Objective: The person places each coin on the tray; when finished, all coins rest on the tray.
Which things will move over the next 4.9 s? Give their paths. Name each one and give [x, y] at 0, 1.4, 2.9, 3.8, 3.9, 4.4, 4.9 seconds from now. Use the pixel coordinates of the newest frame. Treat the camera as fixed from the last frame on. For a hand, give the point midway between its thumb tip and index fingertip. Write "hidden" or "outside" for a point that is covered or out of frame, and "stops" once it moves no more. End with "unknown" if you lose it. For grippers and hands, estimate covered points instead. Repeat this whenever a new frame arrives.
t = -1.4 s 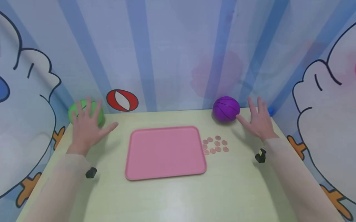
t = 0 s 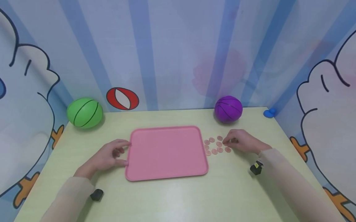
small copper coin: [226, 143] [227, 143] [229, 145] [220, 141] [215, 140] [198, 139] [182, 139]
right hand: [221, 142] [221, 143] [223, 143] [214, 140] [210, 140] [194, 138] [181, 138]

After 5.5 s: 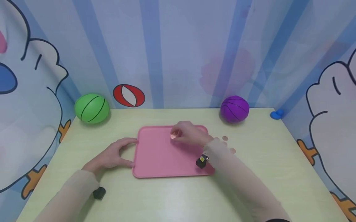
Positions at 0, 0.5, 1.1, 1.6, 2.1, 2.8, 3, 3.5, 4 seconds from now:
small copper coin: [173, 136] [165, 137] stops
right hand: [172, 136] [165, 136] [163, 137] [164, 136] [166, 137] [180, 140] [185, 141] [202, 139] [218, 138]

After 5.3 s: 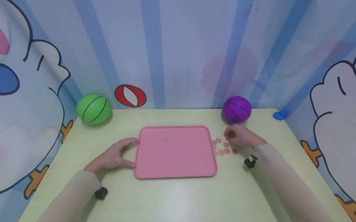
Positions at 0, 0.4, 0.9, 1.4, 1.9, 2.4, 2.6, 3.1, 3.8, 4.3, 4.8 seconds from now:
small copper coin: [227, 138] [227, 138] [227, 139] [227, 139] [228, 140] [229, 140] [229, 140] [222, 137] [202, 137] [189, 137] [179, 138]
right hand: [222, 137] [222, 137] [223, 137] [223, 137] [223, 137] [224, 137] [224, 137] [218, 136] [199, 135] [187, 136] [177, 137]

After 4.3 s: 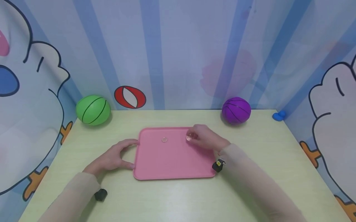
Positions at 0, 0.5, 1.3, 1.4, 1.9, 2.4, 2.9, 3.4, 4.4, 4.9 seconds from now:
small copper coin: [189, 138] [179, 139] [174, 140] stops
right hand: [187, 137] [177, 138] [172, 137] [172, 137] [172, 137] [172, 137] [183, 137] [198, 137] [215, 140] [213, 139]

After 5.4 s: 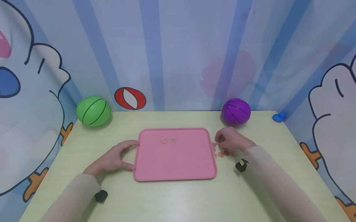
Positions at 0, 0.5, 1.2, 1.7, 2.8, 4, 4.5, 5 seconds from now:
small copper coin: [218, 142] [218, 142] [218, 142] [219, 142] [214, 137] [187, 139] [184, 140] [183, 141]
right hand: [215, 142] [215, 142] [215, 142] [214, 141] [209, 135] [185, 138] [182, 139] [181, 138]

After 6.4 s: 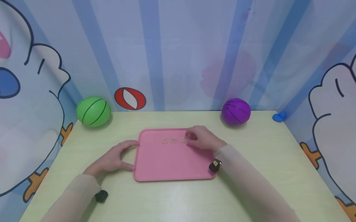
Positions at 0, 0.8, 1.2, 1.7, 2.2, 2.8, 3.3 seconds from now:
right hand: [185, 137] [208, 135] [209, 141] [210, 142] stops

